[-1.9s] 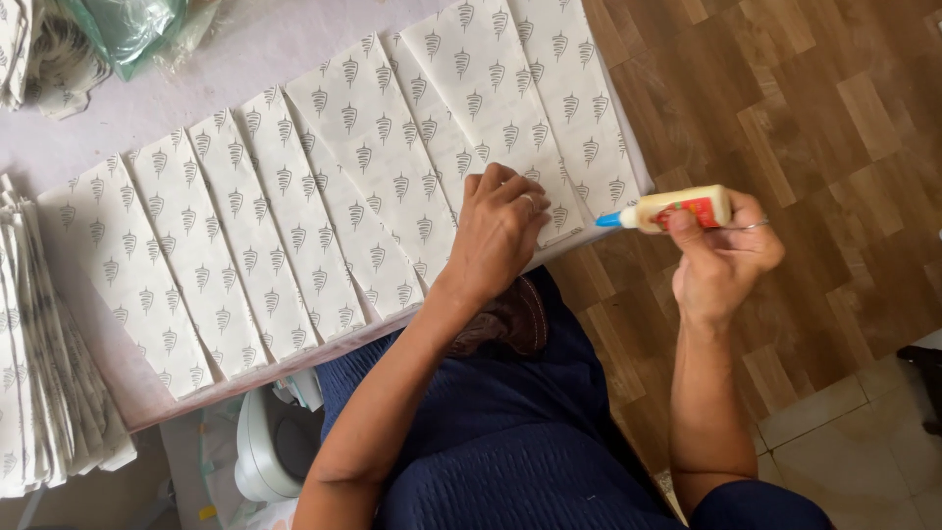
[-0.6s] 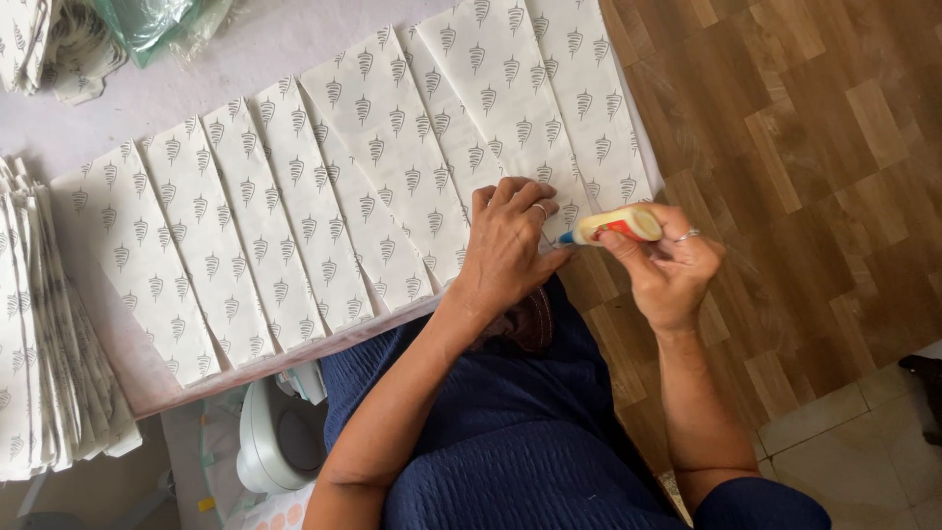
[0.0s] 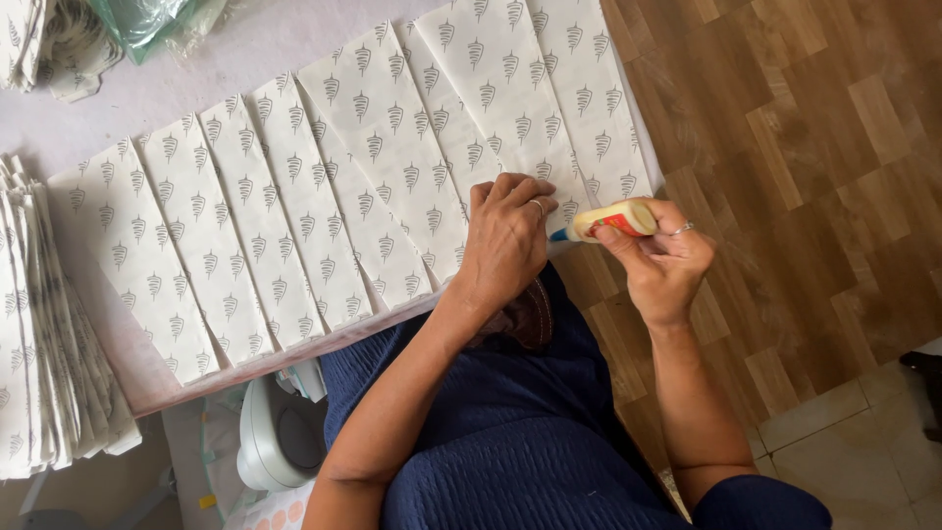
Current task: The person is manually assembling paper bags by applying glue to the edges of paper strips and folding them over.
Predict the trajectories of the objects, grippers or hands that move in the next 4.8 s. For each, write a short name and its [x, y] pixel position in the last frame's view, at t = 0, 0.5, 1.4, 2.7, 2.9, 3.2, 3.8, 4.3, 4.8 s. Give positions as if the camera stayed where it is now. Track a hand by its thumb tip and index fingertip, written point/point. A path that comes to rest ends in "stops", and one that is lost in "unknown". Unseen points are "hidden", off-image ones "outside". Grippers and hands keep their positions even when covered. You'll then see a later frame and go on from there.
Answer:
glue bottle with blue tip: [609, 222] [633, 217] [580, 233] [478, 258] [517, 242] [469, 261] [457, 262] [413, 288] [417, 288]
left hand: [543, 211]/[551, 212] [499, 232]/[500, 230] [503, 250]/[501, 239] [455, 293]/[444, 263] [443, 273]/[441, 262] [422, 263]/[442, 265] [393, 297]/[387, 290] [400, 319]/[386, 293] [375, 295]/[389, 294]
right hand: [601, 225]/[628, 214] [631, 218]/[659, 208] [572, 237]/[592, 222] [478, 265]/[487, 248] [510, 252]/[525, 237] [464, 268]/[474, 250] [449, 270]/[460, 253] [411, 293]/[416, 275] [418, 296]/[422, 276]

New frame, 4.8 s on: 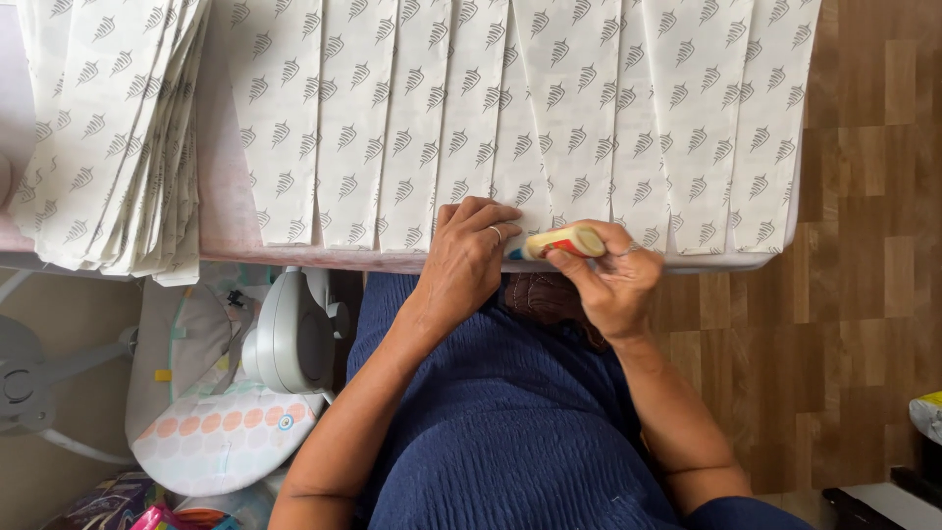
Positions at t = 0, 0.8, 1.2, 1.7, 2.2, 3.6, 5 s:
glue bottle with blue tip: [561, 243] [521, 232] [502, 234] [497, 238] [550, 231] [442, 232] [372, 227]
left hand: [507, 234]/[518, 238] [453, 256]/[454, 235] [451, 265]/[452, 233] [441, 238]/[454, 235] [411, 227]/[431, 224] [362, 235]/[385, 237] [318, 241]/[327, 236]
right hand: [558, 250]/[572, 233] [509, 239]/[523, 223] [490, 241]/[496, 222] [487, 243]/[493, 226] [537, 237]/[557, 222] [414, 243]/[425, 224] [340, 239]/[350, 222]

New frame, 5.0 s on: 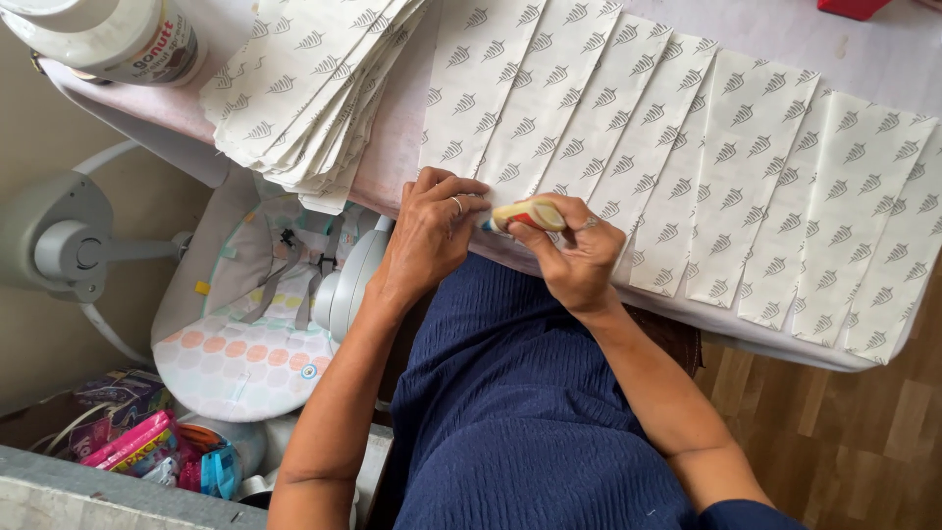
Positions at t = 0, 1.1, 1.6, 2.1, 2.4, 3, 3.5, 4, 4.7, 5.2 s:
glue bottle with blue tip: [527, 218] [443, 178] [475, 190] [510, 191] [697, 95] outside stops
leaf-print paper bag: [910, 250] [910, 250] [910, 250] [910, 250] [910, 250] [910, 250] [910, 250] [936, 241] [930, 244] [932, 250]
left hand: [477, 215]/[490, 213] [411, 217]/[427, 189] [420, 202]/[426, 185] [405, 192]/[428, 183] [405, 184]/[433, 178] [533, 181]/[572, 167] [878, 335]/[913, 333] [893, 363]/[902, 350] [874, 349]/[855, 345] [841, 344]/[861, 331]
right hand: [516, 221]/[533, 209] [430, 184]/[447, 170] [463, 195]/[477, 180] [487, 195]/[502, 180] [700, 81]/[746, 64] [799, 0]/outside outside [941, 370]/outside [932, 359]/outside [909, 350]/outside

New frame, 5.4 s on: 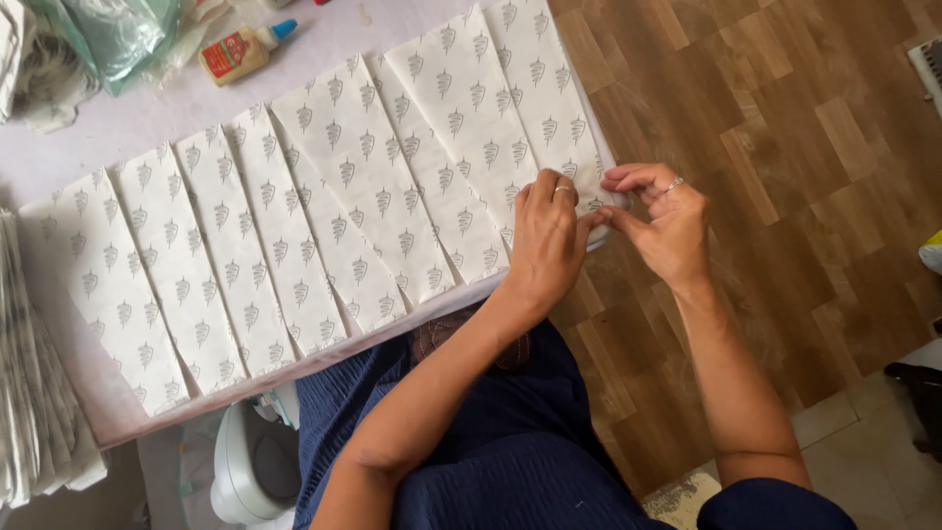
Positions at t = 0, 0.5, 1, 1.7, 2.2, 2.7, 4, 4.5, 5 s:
leaf-print paper bag: [471, 121] [471, 121] [477, 123] [482, 127] [484, 132] [483, 129] [480, 142] stops
left hand: [594, 224]/[576, 207] [580, 231]/[578, 214] [533, 261]/[532, 248] [530, 260]/[520, 265] [530, 253]/[517, 253] [535, 247]/[521, 243] [469, 275]/[460, 282] [463, 283]/[453, 270] [465, 274]/[462, 270]
right hand: [596, 209]/[618, 190] [592, 209]/[613, 191] [551, 249]/[547, 232] [555, 243]/[557, 245] [531, 240]/[552, 226] [541, 233]/[550, 230] [489, 265]/[499, 269] [483, 258]/[488, 257] [485, 257]/[480, 259]

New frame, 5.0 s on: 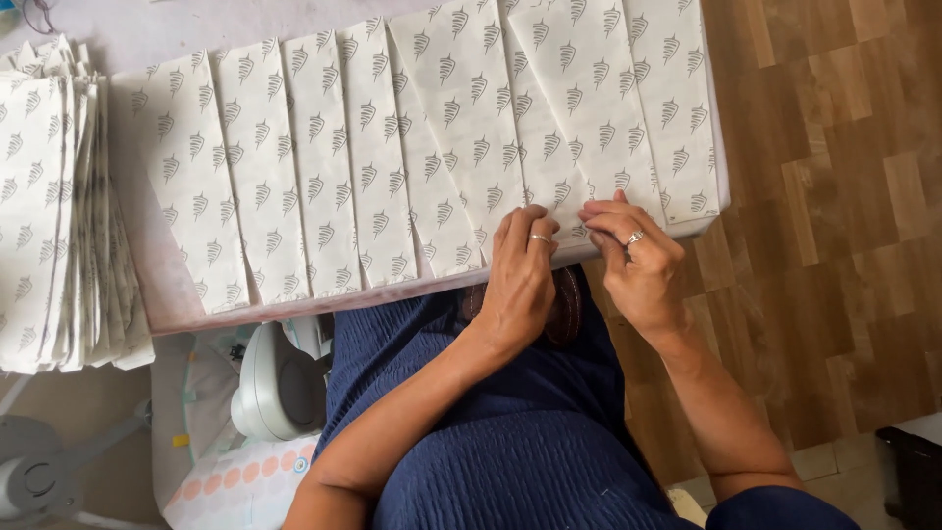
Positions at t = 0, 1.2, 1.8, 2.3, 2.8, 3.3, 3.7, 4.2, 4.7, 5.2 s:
leaf-print paper bag: [433, 191] [433, 191] [433, 191] [428, 178] [425, 183] [423, 183] [418, 187] [407, 193] stops
left hand: [557, 239]/[554, 234] [495, 257]/[482, 252] [504, 250]/[487, 244] [437, 279]/[432, 265] [430, 269]/[423, 270] [425, 264]/[418, 266] [443, 257]/[423, 253] [365, 288]/[356, 274] [364, 291]/[362, 293] [361, 281]/[344, 285]
right hand: [588, 224]/[584, 225] [512, 246]/[526, 234] [517, 242]/[520, 233] [459, 270]/[455, 261] [459, 261]/[467, 264] [449, 253]/[458, 247] [449, 254]/[452, 249] [392, 284]/[383, 272] [393, 275]/[399, 274] [379, 270]/[390, 261]

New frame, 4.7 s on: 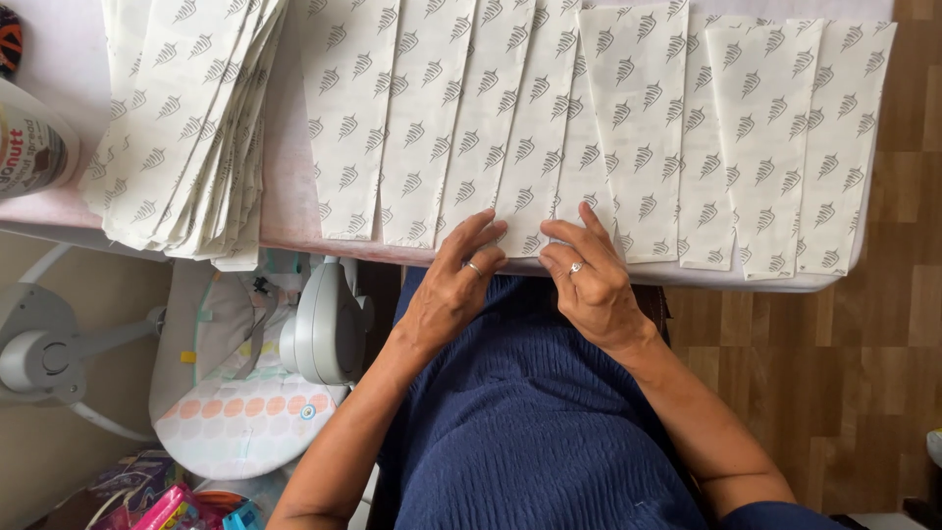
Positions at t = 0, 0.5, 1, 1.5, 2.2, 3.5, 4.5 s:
leaf-print paper bag: [483, 115] [483, 115] [483, 115] [480, 111] [465, 116] [374, 153] [374, 153]
left hand: [503, 258]/[498, 259] [502, 247]/[492, 246] [522, 241]/[502, 229] [440, 252]/[440, 242] [442, 238]/[433, 239] [412, 246]/[406, 237] [385, 237]/[380, 240]
right hand: [540, 249]/[545, 250] [524, 241]/[542, 235] [537, 242]/[542, 234] [465, 252]/[462, 237] [470, 241]/[479, 244] [464, 234]/[446, 232] [416, 238]/[424, 247]

